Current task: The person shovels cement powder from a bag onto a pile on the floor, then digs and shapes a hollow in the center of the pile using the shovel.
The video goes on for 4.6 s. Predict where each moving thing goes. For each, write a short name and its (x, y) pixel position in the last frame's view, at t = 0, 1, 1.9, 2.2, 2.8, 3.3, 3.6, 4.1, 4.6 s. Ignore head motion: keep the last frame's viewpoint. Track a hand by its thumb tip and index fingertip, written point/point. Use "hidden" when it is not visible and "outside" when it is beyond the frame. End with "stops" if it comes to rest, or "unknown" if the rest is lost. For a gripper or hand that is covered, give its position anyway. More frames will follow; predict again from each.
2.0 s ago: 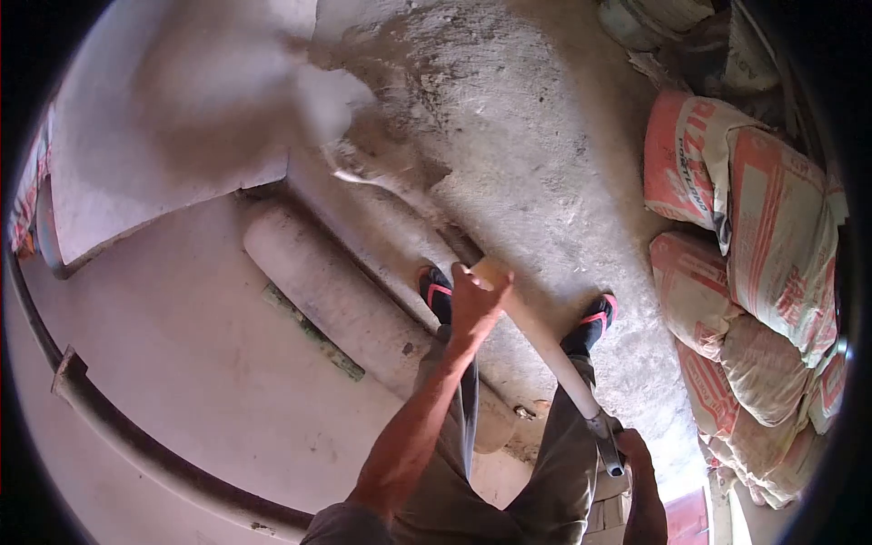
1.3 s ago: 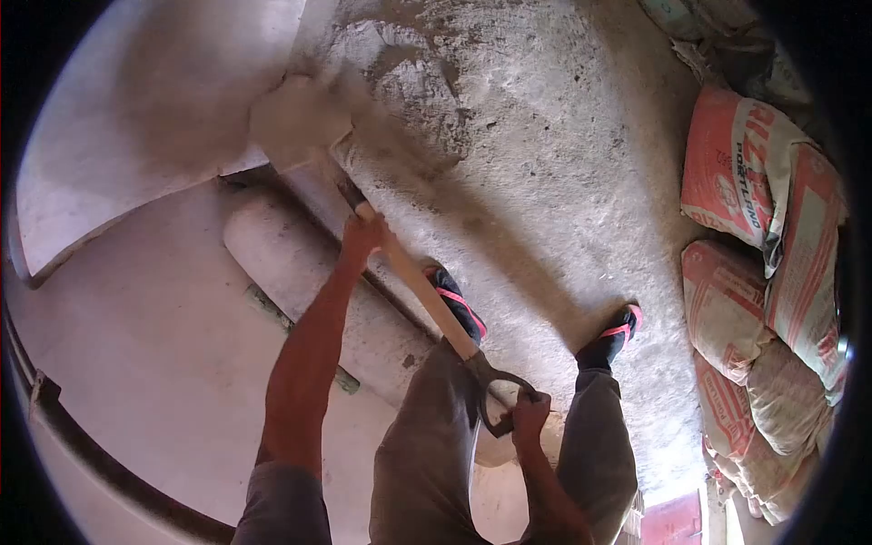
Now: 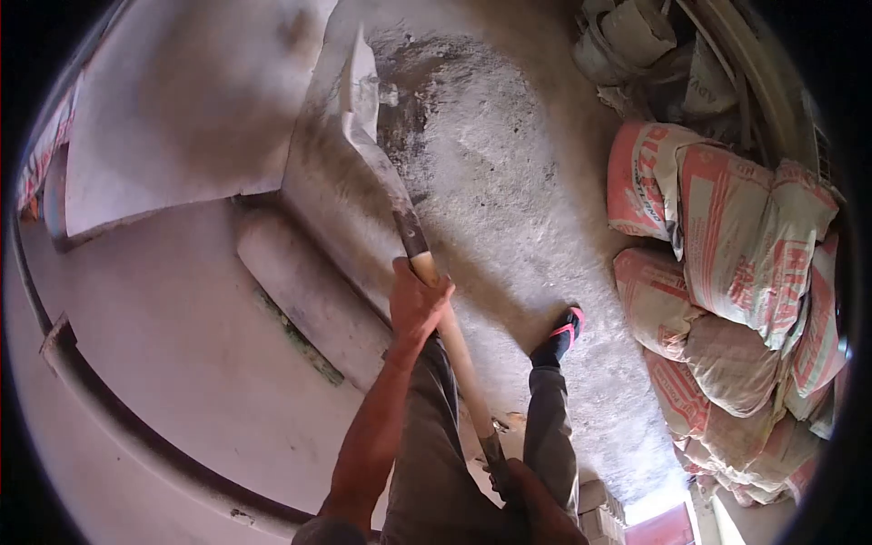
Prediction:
wooden-handled shovel with black D-grip: (422, 266) (468, 272) (570, 348) (596, 380) (575, 294) (587, 319) (605, 338) (620, 302) (590, 233)
left hand: (445, 276)/(416, 269) (465, 251)/(453, 255) (577, 329)/(574, 330) (619, 386)/(613, 385) (563, 254)/(562, 258) (586, 281)/(591, 294) (613, 310)/(608, 317) (621, 281)/(619, 283) (572, 197)/(573, 208)
right hand: (490, 470)/(490, 475) (581, 376)/(585, 378) (648, 458)/(641, 462) (649, 521)/(642, 524) (655, 457)/(647, 462) (610, 526)/(618, 526) (622, 518)/(617, 520) (674, 463)/(667, 477) (674, 503)/(674, 493)

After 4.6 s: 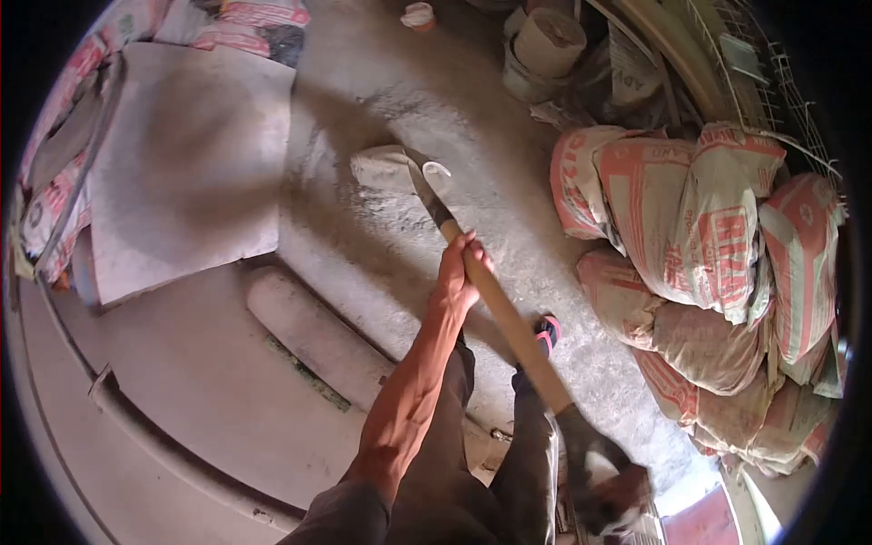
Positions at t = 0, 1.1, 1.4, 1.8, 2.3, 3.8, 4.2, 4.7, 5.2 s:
wooden-handled shovel with black D-grip: (471, 264) (581, 376) (510, 243) (447, 273) (422, 365) (500, 253) (501, 281) (521, 199) (498, 197)
left hand: (471, 233)/(472, 243) (589, 364)/(587, 368) (503, 217)/(502, 222) (441, 222)/(435, 232) (435, 308)/(432, 322) (505, 230)/(500, 233) (515, 256)/(511, 260) (536, 174)/(530, 179) (502, 174)/(499, 179)
right hand: (604, 489)/(610, 479) (634, 522)/(628, 528) (650, 384)/(649, 388) (603, 499)/(614, 496) outside (567, 379)/(570, 376) (599, 410)/(607, 406) (570, 361)/(567, 360) (552, 331)/(555, 329)

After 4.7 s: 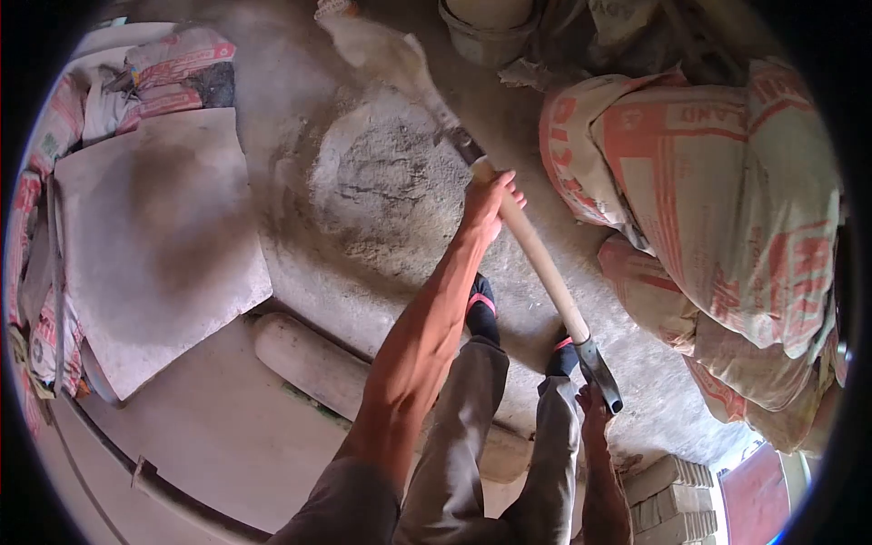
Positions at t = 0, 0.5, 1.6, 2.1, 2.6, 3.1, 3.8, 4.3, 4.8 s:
wooden-handled shovel with black D-grip: (504, 204) (479, 201) (455, 160) (417, 194) (463, 299) (432, 527) outside (116, 498) (181, 180)
left hand: (514, 172)/(507, 179) (477, 170)/(475, 177) (458, 134)/(455, 137) (403, 172)/(406, 173) (447, 262)/(453, 280) (425, 411)/(432, 422) (288, 461)/(305, 471) (155, 380)/(167, 377) (190, 143)/(195, 143)
right hand: (596, 388)/(594, 385) (572, 355)/(576, 350) (543, 335)/(549, 331) (594, 297)/(599, 291) (706, 436)/(716, 430) outside outside unknown

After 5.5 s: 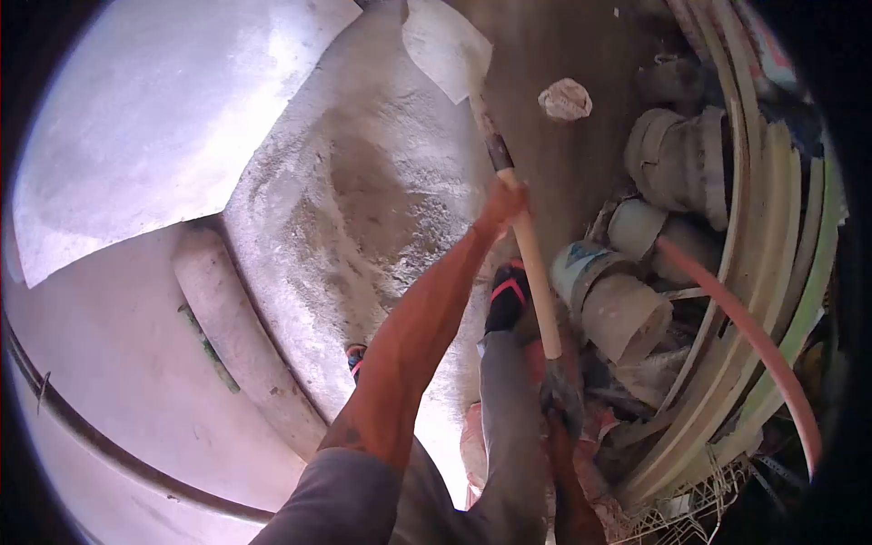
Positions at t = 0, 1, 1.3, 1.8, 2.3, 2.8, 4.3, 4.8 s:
wooden-handled shovel with black D-grip: (510, 184) (476, 358) (440, 409) outside hidden hidden outside outside
left hand: (530, 183)/(525, 188) (476, 344)/(481, 351) (429, 369)/(433, 385) (333, 406)/(346, 437) (203, 366)/(222, 395) (160, 192)/(165, 194) outside outside
right hand: (552, 415)/(554, 406) (619, 510)/(633, 506) (649, 534)/(660, 533) unknown

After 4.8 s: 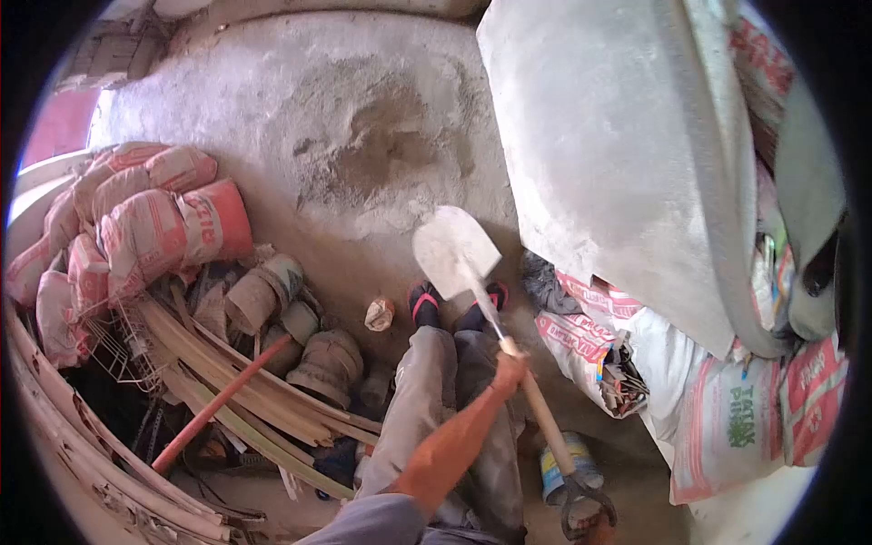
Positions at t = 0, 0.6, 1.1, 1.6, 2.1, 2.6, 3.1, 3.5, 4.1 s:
wooden-handled shovel with black D-grip: (510, 349) (447, 310) (532, 330) (482, 230) (416, 251) (502, 297) (477, 269) (442, 274) (514, 278)
left hand: (526, 350)/(522, 356) (455, 297)/(455, 306) (539, 322)/(525, 321) (486, 216)/(485, 220) (412, 213)/(412, 219) (514, 283)/(509, 291) (484, 255)/(483, 260) (442, 238)/(444, 244) (523, 270)/(521, 273)
right hand: (602, 508)/(596, 509) (575, 470)/(579, 469) (592, 501)/(586, 508) (583, 407)/(580, 419) (545, 456)/(555, 451) (550, 499)/(558, 491) (570, 459)/(570, 464) (556, 480)/(567, 469) (572, 470)/(574, 471)

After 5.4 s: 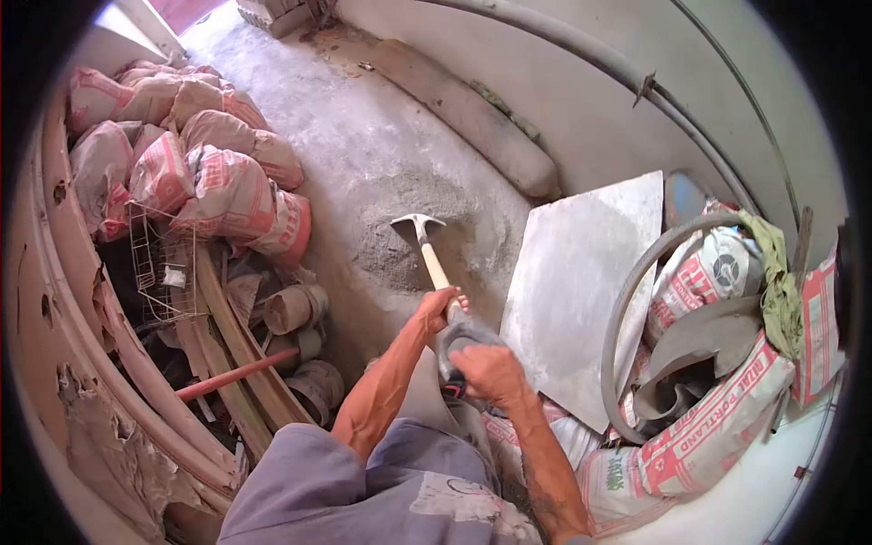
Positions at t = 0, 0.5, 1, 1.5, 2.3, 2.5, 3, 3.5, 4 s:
wooden-handled shovel with black D-grip: (437, 275) (433, 265) (430, 267) (440, 294) (459, 335) (458, 333) (451, 305) (440, 270) (475, 293)
left hand: (459, 288)/(459, 291) (463, 286)/(456, 290) (446, 298)/(430, 289) (453, 322)/(438, 313) (472, 355)/(455, 345) (473, 355)/(458, 345) (475, 325)/(466, 325) (456, 291)/(441, 290) (490, 311)/(471, 308)
right hand: (470, 375)/(466, 369) (471, 374)/(462, 348) (463, 410)/(439, 365) (474, 444)/(452, 403) (507, 473)/(486, 444) (506, 471)/(499, 445) (547, 422)/(534, 410) (522, 360)/(517, 359) (560, 382)/(558, 387)

